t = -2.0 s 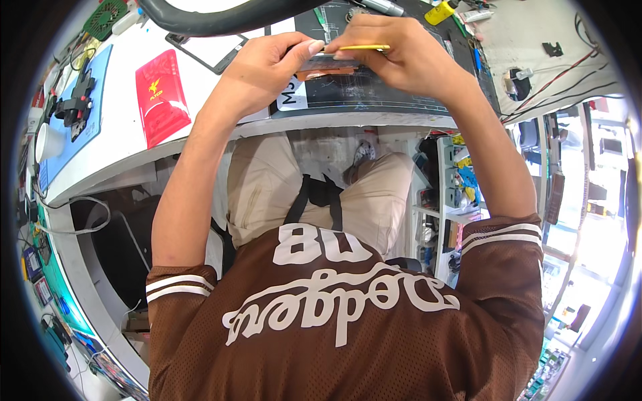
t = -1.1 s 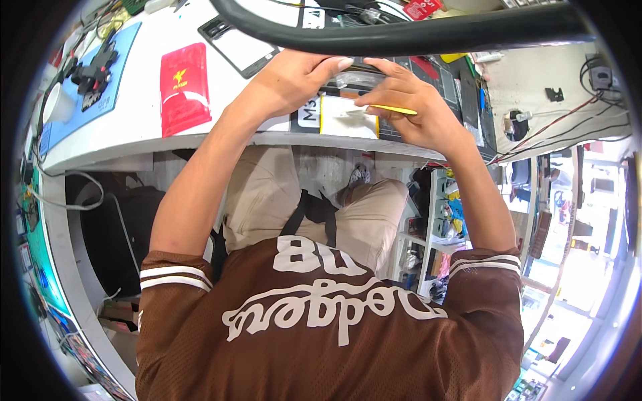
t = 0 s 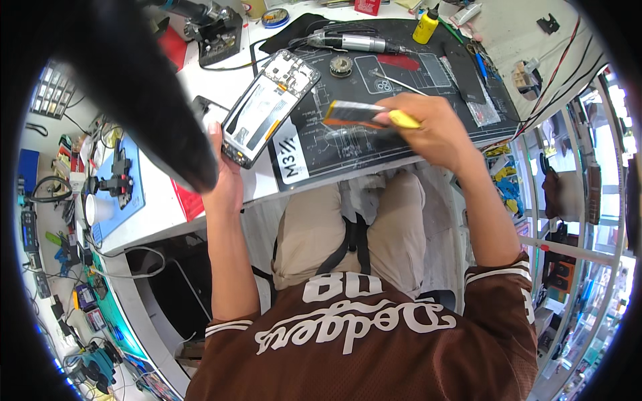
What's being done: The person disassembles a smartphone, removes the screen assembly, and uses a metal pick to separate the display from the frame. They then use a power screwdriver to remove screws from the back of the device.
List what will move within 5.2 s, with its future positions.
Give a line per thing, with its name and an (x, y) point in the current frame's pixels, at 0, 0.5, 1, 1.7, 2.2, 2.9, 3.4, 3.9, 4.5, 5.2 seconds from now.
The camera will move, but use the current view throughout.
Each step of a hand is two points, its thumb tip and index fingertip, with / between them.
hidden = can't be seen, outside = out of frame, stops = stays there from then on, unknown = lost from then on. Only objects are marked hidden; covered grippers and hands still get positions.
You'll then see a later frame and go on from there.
black opened smartphone: (268, 106) (344, 78) (340, 140) (319, 147) (345, 147) (347, 143) (325, 152) (324, 141) (330, 140) (380, 145)
white battery with yellow edges: (357, 114) (395, 108) stops
yellow plastic scraper: (404, 119) (422, 127) (408, 146) (391, 189) (436, 198) (392, 190) (415, 181) (410, 157) (423, 176) (451, 236)
clear plastic film with black strip: (261, 112) (334, 88) (344, 151) (329, 157) (358, 157) (352, 161) (354, 151) (354, 170) (363, 181) (407, 198)
left hand: (208, 127)/(224, 117) (274, 101)/(303, 92) (268, 109)/(371, 95) (259, 145)/(346, 98) (287, 145)/(364, 103) (297, 148)/(373, 126) (269, 137)/(340, 103) (292, 158)/(360, 121) (276, 149)/(360, 127) (327, 140)/(404, 127)
right hand: (395, 129)/(376, 106) (384, 121)/(381, 102) (367, 158)/(361, 156) (360, 173)/(364, 167) (393, 173)/(400, 170) (370, 182)/(375, 176) (364, 176)/(384, 175) (346, 163)/(365, 131) (375, 167)/(383, 171) (419, 221)/(430, 221)

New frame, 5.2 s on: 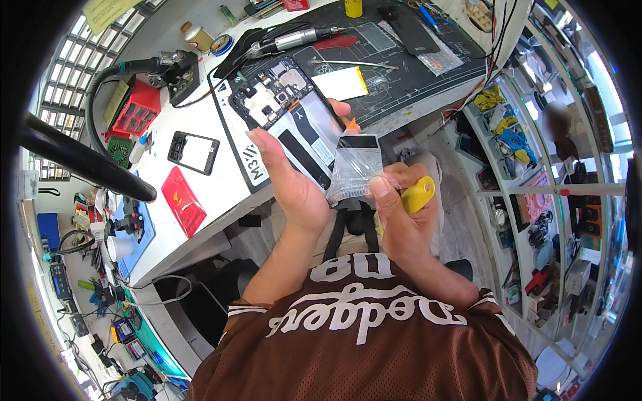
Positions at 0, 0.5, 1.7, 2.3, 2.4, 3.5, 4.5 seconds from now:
black opened smartphone: (296, 125) (295, 131) (212, 242) (175, 308) (177, 309) (191, 256) (260, 161)
yellow plastic scraper: (418, 195) (449, 237) (256, 158) (155, 232) (158, 230) (153, 142) (281, 140)
clear plastic film with black strip: (355, 167) (393, 184) (254, 189) hidden hidden (176, 149) hidden
left hand: (240, 137)/(323, 100) (230, 125)/(312, 89) (171, 261)/(223, 202) (161, 334)/(166, 282) (162, 335)/(166, 283) (157, 273)/(183, 216) (206, 159)/(261, 127)
right hand: (376, 188)/(390, 185) (422, 226)/(440, 220) (236, 190)/(246, 161) (167, 226)/(165, 208) (171, 228)/(170, 208) (162, 144)/(163, 138) (266, 143)/(260, 133)

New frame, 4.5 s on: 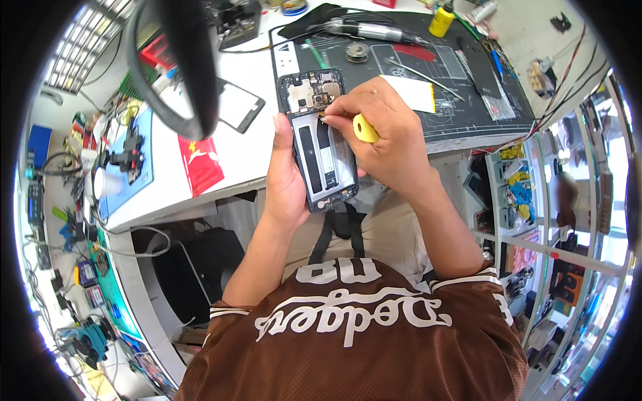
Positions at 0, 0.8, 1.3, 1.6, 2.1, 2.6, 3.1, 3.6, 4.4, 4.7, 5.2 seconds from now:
black opened smartphone: (320, 140) (358, 66) (344, 94) (368, 101) (319, 93) (325, 85) (339, 71) (331, 77) (333, 70) (338, 73) (344, 83)
yellow plastic scraper: (365, 129) (481, 162) (484, 203) (450, 155) (423, 116) (483, 83) (487, 79) stops
thin metal pick: (424, 77) (424, 77) (424, 77) (424, 77) (424, 77) (424, 77) (423, 68) (422, 37) (413, 41) (442, 47) (442, 46)
left hand: (259, 116)/(332, 105) (300, 31)/(377, 33) (277, 60)/(373, 48) (312, 63)/(383, 61) (269, 55)/(316, 50) (248, 44)/(351, 32) (272, 33)/(370, 37) (269, 26)/(364, 32) (258, 30)/(360, 30) (275, 30)/(362, 36) (290, 25)/(373, 35)
right hand: (334, 124)/(336, 111) (426, 170)/(435, 155) (437, 181)/(434, 158) (410, 136)/(390, 129) (374, 120)/(380, 86) (424, 81)/(422, 74) (432, 80)/(429, 70) (430, 54)/(421, 44) (414, 53)/(408, 49) (439, 56)/(433, 57) (434, 62)/(438, 64)

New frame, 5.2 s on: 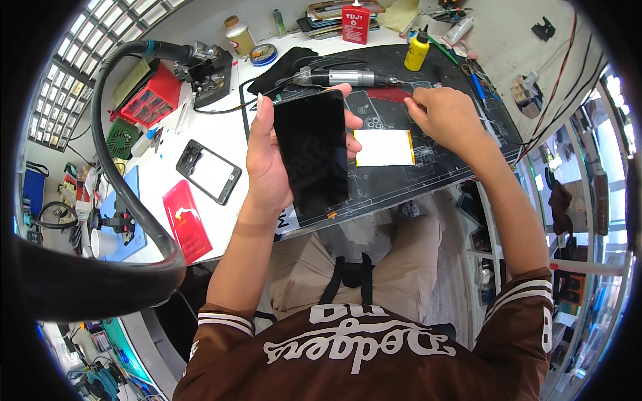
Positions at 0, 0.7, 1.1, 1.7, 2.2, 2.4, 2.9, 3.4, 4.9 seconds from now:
black opened smartphone: (314, 153) (346, 170) (350, 173) (349, 169) (329, 158) (334, 155) (337, 160) (338, 161) (331, 156)
thin metal pick: (419, 93) (418, 95) (414, 97) (413, 152) (405, 117) (384, 102) (373, 109) (367, 112) (382, 114)
left hand: (250, 97)/(342, 90) (273, 98)/(392, 117) (273, 111)/(385, 106) (280, 103)/(374, 93) (247, 93)/(359, 87) (257, 92)/(362, 87) (255, 91)/(361, 89) (254, 95)/(366, 103) (237, 105)/(359, 84)
right hand: (412, 102)/(417, 102) (482, 23)/(466, 19) (507, 90)/(498, 102) (409, 113)/(390, 93) (406, 115)/(390, 101) (404, 111)/(389, 98) (407, 109)/(388, 91) (401, 103)/(383, 85) (395, 120)/(381, 101)

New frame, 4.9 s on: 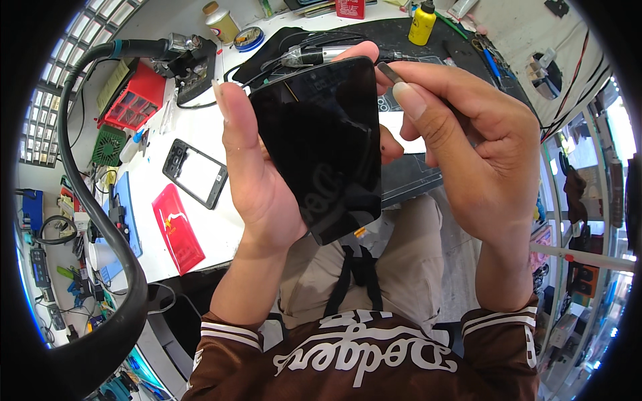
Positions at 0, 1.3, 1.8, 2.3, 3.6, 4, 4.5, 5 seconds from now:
black opened smartphone: (323, 148) (345, 150) (347, 141) (339, 142) (350, 146) (355, 147) (343, 146) (333, 143)
thin metal pick: (395, 78) (383, 83) (384, 79) (382, 78) (407, 82) (406, 76) (388, 72) (389, 77)
left hand: (193, 95)/(356, 53) (247, 163)/(351, 55) (252, 143)/(356, 51) (212, 141)/(350, 56) (185, 129)/(379, 59) (225, 138)/(368, 57) (239, 129)/(364, 58) (245, 121)/(354, 58)
right hand: (408, 96)/(387, 72) (397, 97)/(381, 79) (398, 88)/(382, 75) (398, 88)/(381, 74) (419, 102)/(401, 80) (422, 92)/(404, 71) (419, 90)/(399, 70) (416, 93)/(383, 71)

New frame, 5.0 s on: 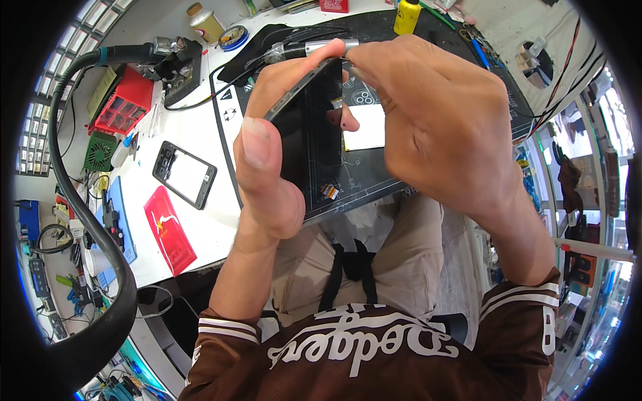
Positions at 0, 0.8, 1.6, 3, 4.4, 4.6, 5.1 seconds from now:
black opened smartphone: (309, 138) (314, 145) (313, 154) (324, 145) (348, 177) (335, 151) (294, 150)
thin metal pick: (364, 69) (365, 77) (357, 65) (340, 63) (388, 92) (397, 110) (408, 140)
left hand: (217, 122)/(330, 52) (207, 134)/(350, 67) (184, 93)/(340, 52) (211, 107)/(297, 50) (245, 74)/(396, 91) (253, 62)/(366, 83) (194, 54)/(311, 37)
right hand: (396, 84)/(359, 62) (390, 79)/(372, 70) (399, 66)/(367, 54) (390, 88)/(333, 22) (419, 90)/(395, 77) (426, 69)/(416, 50) (411, 151)/(396, 138)

